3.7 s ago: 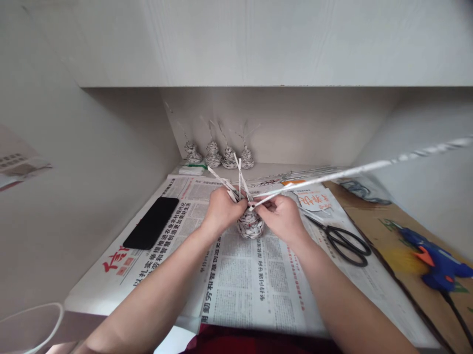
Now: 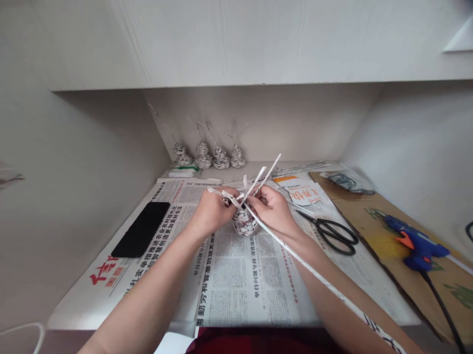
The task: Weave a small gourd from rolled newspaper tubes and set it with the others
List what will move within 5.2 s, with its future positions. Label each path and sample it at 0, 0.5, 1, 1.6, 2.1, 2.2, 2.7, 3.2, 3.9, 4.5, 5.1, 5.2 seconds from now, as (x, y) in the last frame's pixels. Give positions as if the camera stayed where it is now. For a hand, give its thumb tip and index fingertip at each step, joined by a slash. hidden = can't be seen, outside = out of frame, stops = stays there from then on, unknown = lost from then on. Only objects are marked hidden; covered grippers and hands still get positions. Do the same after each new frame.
woven newspaper gourd with protruding tubes: (245, 221) (244, 222) (245, 222) (245, 221) (247, 222) (246, 222) (246, 223) (246, 224) (253, 224) stops
black scissors: (328, 230) (328, 230) (328, 230) (328, 230) (328, 230) (328, 230) (328, 230) (325, 234) (284, 255) (278, 245) stops
left hand: (235, 203)/(243, 204) (235, 205)/(243, 207) (238, 206)/(242, 206) (240, 203)/(238, 186) (244, 207)/(245, 191) (244, 208)/(244, 192) (239, 210)/(238, 202) (245, 209)/(241, 202) (243, 207)/(242, 203) (246, 208)/(243, 203) stops
right hand: (247, 197)/(246, 196) (247, 200)/(246, 197) (246, 199)/(247, 198) (242, 199)/(247, 198) (240, 200)/(242, 200) (240, 201)/(242, 201) (262, 209)/(263, 206) (336, 245)/(332, 235) (281, 243)/(271, 269) (277, 229)/(261, 262) (274, 231)/(261, 260) (273, 233)/(262, 261)

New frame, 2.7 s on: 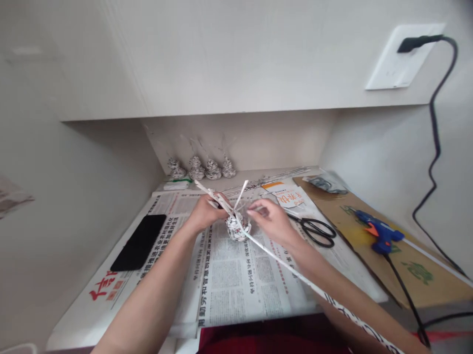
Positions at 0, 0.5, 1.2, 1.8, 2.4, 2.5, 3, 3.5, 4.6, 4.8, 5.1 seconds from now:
black scissors: (310, 227) (308, 231) (268, 246) (264, 239) (264, 239) (264, 239) (276, 228) (309, 219) stops
short paper tube offcut: hidden hidden hidden hidden hidden hidden (246, 206) hidden hidden (255, 193) hidden
right hand: (251, 212)/(252, 210) (317, 240)/(314, 231) (266, 238)/(261, 262) (263, 227)/(252, 257) (261, 229)/(251, 256) (260, 231)/(253, 257) (273, 219)/(266, 240) (310, 221)/(315, 222) (243, 207)/(240, 207) (261, 203)/(261, 203) (242, 217)/(239, 206)

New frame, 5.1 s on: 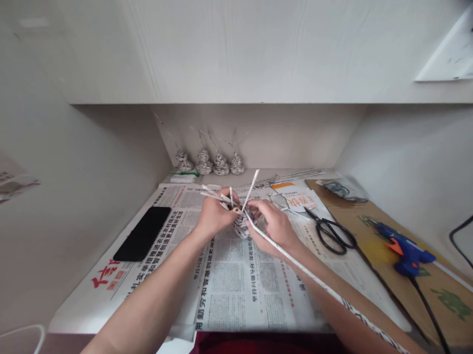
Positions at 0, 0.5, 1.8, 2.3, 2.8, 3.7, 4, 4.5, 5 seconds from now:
left hand: (239, 208)/(238, 205) (234, 204)/(235, 201) (237, 213)/(242, 199) (244, 213)/(238, 207) (245, 205)/(235, 206) (249, 211)/(242, 210) (251, 215)/(244, 215) (246, 207)/(240, 210) (243, 202)/(236, 204)
right hand: (250, 220)/(248, 207) (249, 211)/(248, 211) (247, 202)/(241, 200) (249, 207)/(245, 205) (251, 202)/(251, 204) (253, 202)/(251, 205) (250, 210)/(249, 210) (250, 205)/(250, 202) (252, 200)/(252, 199)

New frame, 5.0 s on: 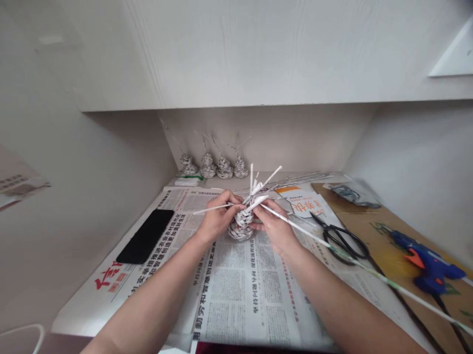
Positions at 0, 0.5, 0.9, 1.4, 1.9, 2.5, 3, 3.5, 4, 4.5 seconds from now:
woven newspaper gourd with protruding tubes: (241, 226) (242, 220) (241, 220) (242, 219) (245, 217) (243, 219) (245, 218) stops
right hand: (253, 204)/(254, 202) (256, 202)/(257, 204) (253, 206)/(255, 206) (252, 208)/(252, 208) (253, 207)/(253, 207) (250, 209)/(250, 205) (258, 201)/(253, 208) (251, 213)/(250, 213) (251, 216)/(251, 213) (257, 205)/(256, 202)

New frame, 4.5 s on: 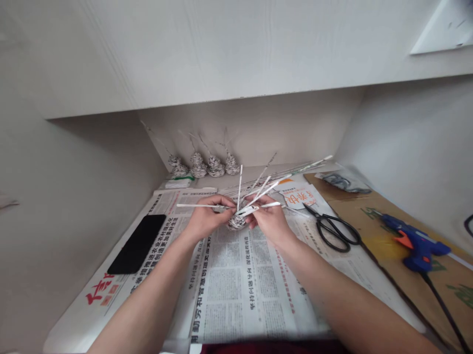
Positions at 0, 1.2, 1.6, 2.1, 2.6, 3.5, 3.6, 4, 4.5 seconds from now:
woven newspaper gourd with protruding tubes: (237, 219) (236, 193) (238, 195) (239, 198) (240, 205) (240, 203) (241, 205) (244, 214) (245, 225)
left hand: (236, 209)/(234, 209) (231, 206)/(236, 203) (233, 206)/(236, 202) (234, 205)/(238, 202) (234, 204)/(236, 201) (233, 203)/(234, 201) (233, 203)/(234, 201) (238, 210)/(240, 210) (245, 221)/(247, 222)
right hand: (247, 202)/(246, 199) (247, 199)/(249, 198) (246, 200)/(250, 197) (244, 202)/(246, 199) (246, 205)/(244, 200) (245, 203)/(245, 200) (245, 201)/(246, 199) (250, 201)/(246, 198) (251, 217)/(251, 217)

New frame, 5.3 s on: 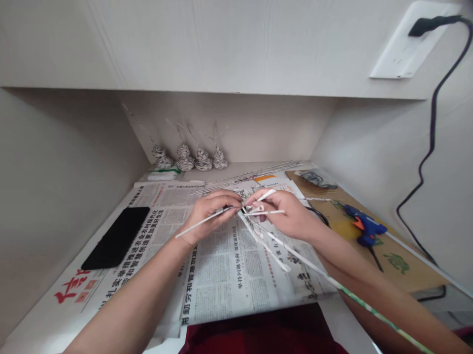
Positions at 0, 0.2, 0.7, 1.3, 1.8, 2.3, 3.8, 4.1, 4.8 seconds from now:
woven newspaper gourd with protruding tubes: (246, 206) (248, 207) (246, 208) (235, 213) stops
left hand: (238, 211)/(244, 207) (239, 211)/(242, 208) (238, 207)/(240, 205) (230, 203)/(233, 202) (227, 201)/(229, 199) (231, 203)/(232, 202) (234, 204)/(235, 202) (232, 202)/(234, 200) (232, 201)/(231, 200)
right hand: (253, 206)/(245, 207) (260, 203)/(248, 208) (255, 208)/(249, 208) (243, 195)/(234, 197) (239, 194)/(234, 195) (241, 200)/(235, 201) (237, 203)/(239, 198) stops

